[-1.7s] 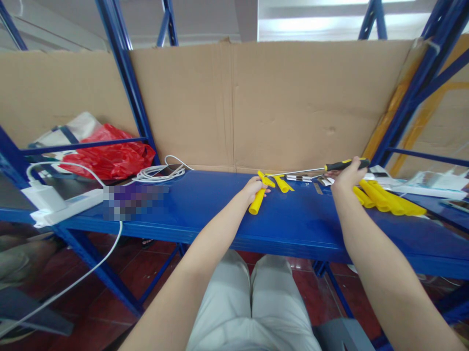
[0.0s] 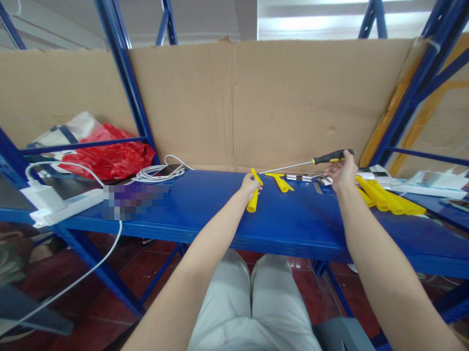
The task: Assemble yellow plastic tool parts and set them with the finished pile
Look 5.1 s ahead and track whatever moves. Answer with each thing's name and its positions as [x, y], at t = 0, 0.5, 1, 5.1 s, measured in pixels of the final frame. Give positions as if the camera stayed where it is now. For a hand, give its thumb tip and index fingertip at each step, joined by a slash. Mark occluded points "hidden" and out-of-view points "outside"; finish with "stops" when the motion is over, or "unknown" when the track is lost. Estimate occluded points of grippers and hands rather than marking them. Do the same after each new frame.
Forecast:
yellow plastic scraper handle: [254, 191] [254, 191] [254, 190] [247, 182]
black and yellow screwdriver: [312, 162] [310, 163] [310, 163] [301, 159]
left hand: [259, 186]/[257, 175] [258, 186]/[256, 175] [259, 186]/[256, 175] [251, 176]/[246, 161]
right hand: [345, 153]/[334, 157] [353, 149]/[339, 157] [350, 153]/[341, 158] [338, 146]/[338, 160]

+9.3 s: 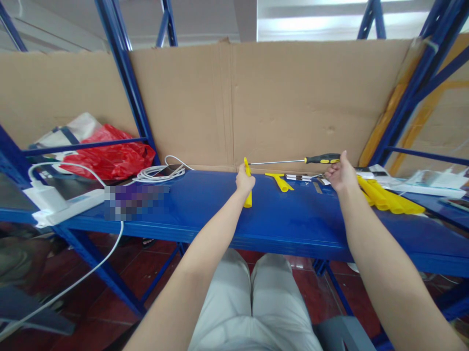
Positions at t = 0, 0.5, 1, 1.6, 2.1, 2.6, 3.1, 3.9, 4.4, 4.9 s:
yellow plastic scraper handle: [248, 182] [247, 183] [248, 182] [247, 182] [248, 183] [250, 184] [250, 186] [254, 189] stops
black and yellow screwdriver: [301, 160] [300, 159] [302, 160] [299, 159] [302, 160] [306, 164] [301, 174] [291, 188] [290, 192] [290, 193]
left hand: [252, 178]/[246, 163] [251, 177]/[247, 162] [252, 177]/[248, 163] [252, 177]/[247, 163] [254, 178]/[248, 164] [254, 179]/[250, 164] [252, 180]/[250, 169] [255, 186]/[256, 179] [258, 187]/[257, 180] [259, 186]/[257, 180]
right hand: [341, 145]/[339, 161] [337, 144]/[337, 160] [336, 147]/[339, 163] [337, 143]/[336, 159] [340, 145]/[336, 160] [343, 155]/[341, 160] [331, 157]/[333, 163] [305, 181]/[307, 187] [311, 186]/[312, 193] [305, 178]/[308, 178]

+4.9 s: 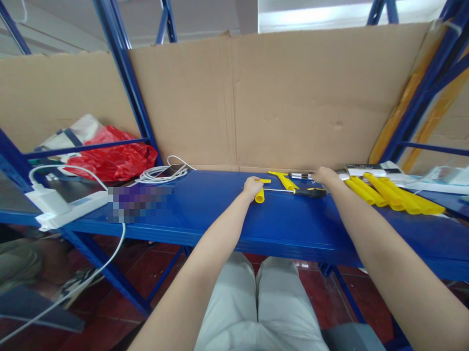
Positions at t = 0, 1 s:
metal scraper blade strip: [304, 175] [307, 162]
right hand: [311, 176]/[315, 176] [312, 159]/[317, 157]

